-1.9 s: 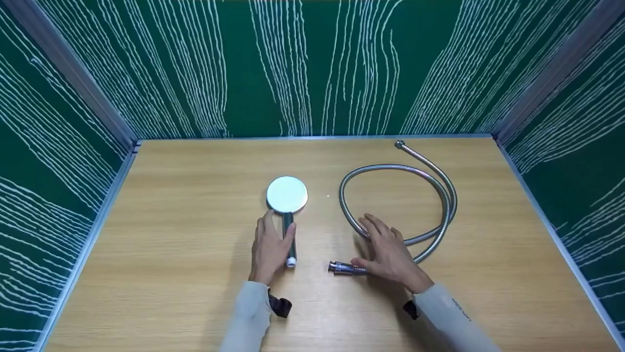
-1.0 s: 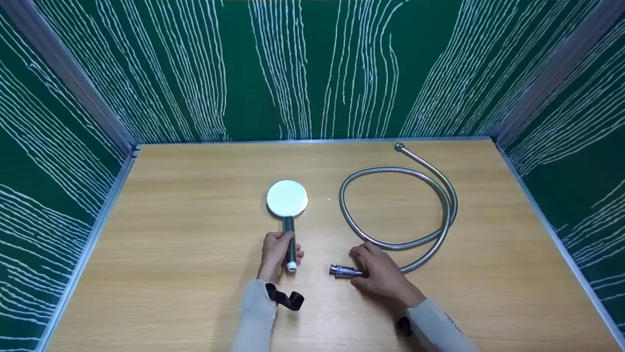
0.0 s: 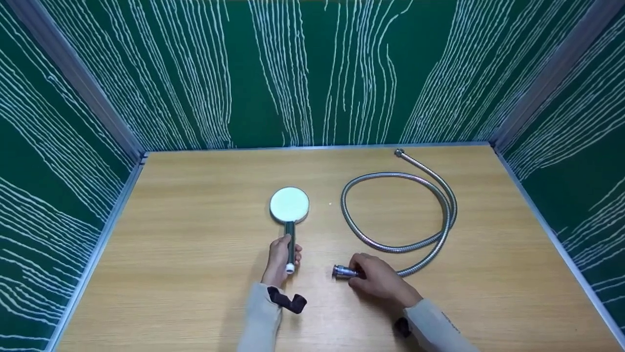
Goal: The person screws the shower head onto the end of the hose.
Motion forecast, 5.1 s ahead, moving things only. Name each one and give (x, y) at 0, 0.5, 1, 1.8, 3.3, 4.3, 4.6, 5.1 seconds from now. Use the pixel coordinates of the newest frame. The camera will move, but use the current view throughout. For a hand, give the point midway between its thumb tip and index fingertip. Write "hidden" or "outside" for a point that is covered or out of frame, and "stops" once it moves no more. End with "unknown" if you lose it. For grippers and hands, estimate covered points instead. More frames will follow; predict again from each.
chrome shower head with white face: (290, 218) (290, 218) (286, 211) (271, 214) (265, 226) (278, 228) (272, 233) (269, 233)
left hand: (305, 237) (306, 235) (310, 233) (308, 226) (309, 231) (317, 232) (314, 233) (310, 234)
right hand: (363, 273) (364, 271) (360, 272) (356, 271) (349, 265) stops

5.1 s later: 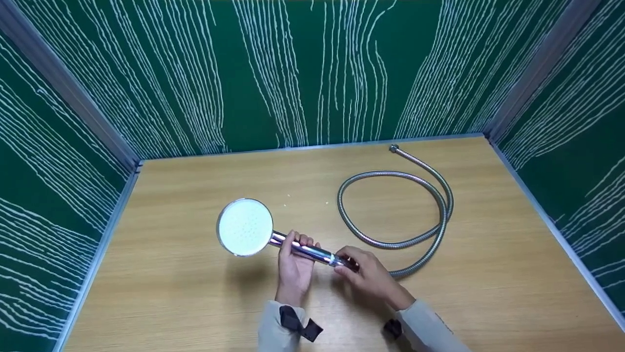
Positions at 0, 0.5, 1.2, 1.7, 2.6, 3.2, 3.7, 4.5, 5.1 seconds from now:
chrome shower head with white face: (266, 235) (259, 246) stops

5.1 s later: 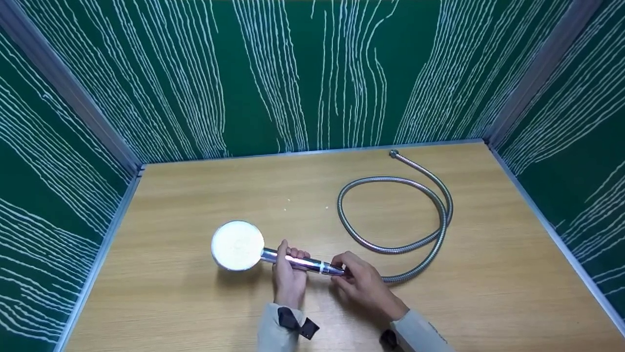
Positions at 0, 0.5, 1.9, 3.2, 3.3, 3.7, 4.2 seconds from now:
left hand: (299, 244) (300, 243) (301, 237) (303, 244) (304, 245) (307, 252) (308, 253)

